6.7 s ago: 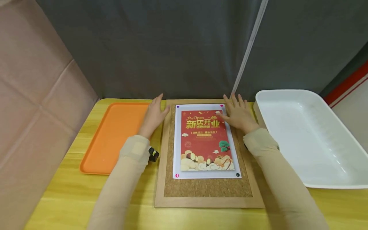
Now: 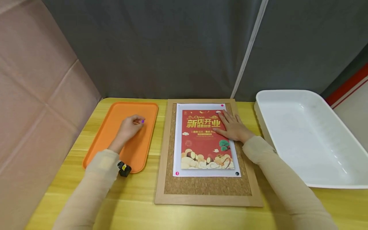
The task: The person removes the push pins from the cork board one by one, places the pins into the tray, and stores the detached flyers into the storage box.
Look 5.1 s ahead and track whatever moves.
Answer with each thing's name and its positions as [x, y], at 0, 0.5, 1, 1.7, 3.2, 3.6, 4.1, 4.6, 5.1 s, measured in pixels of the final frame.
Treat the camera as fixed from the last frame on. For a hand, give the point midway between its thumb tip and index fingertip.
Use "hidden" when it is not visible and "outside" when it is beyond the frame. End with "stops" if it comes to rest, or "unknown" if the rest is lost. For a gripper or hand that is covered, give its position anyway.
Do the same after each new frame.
left hand: [142, 122] [143, 125] [144, 125] [147, 122] [178, 160] [178, 167] [178, 174] stops

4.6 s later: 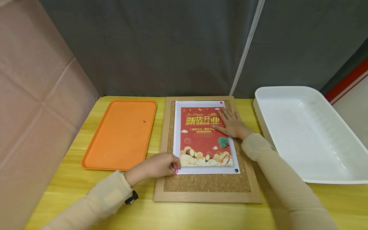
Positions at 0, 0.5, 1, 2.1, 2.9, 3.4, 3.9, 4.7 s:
pink push pin: [177, 171] [176, 171] [176, 170] [176, 171] [176, 171] [178, 170] [175, 155] [153, 132]
left hand: [177, 174] [177, 174] [176, 174] [176, 175] [177, 176] [178, 176] [175, 159] [153, 133]

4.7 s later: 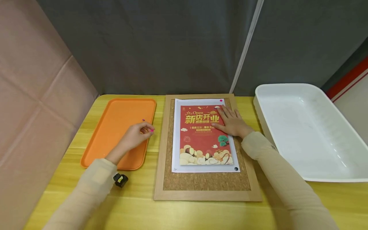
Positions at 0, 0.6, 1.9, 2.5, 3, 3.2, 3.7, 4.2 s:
pink push pin: [152, 130] [141, 126] [141, 127] [141, 128] hidden hidden hidden [141, 128]
left hand: [152, 132] [140, 128] [140, 128] [141, 127] [144, 122] [147, 120] [160, 117] [173, 116]

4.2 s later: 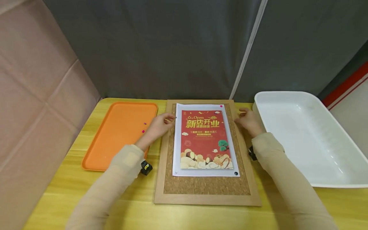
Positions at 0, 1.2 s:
left hand: [174, 120] [193, 113]

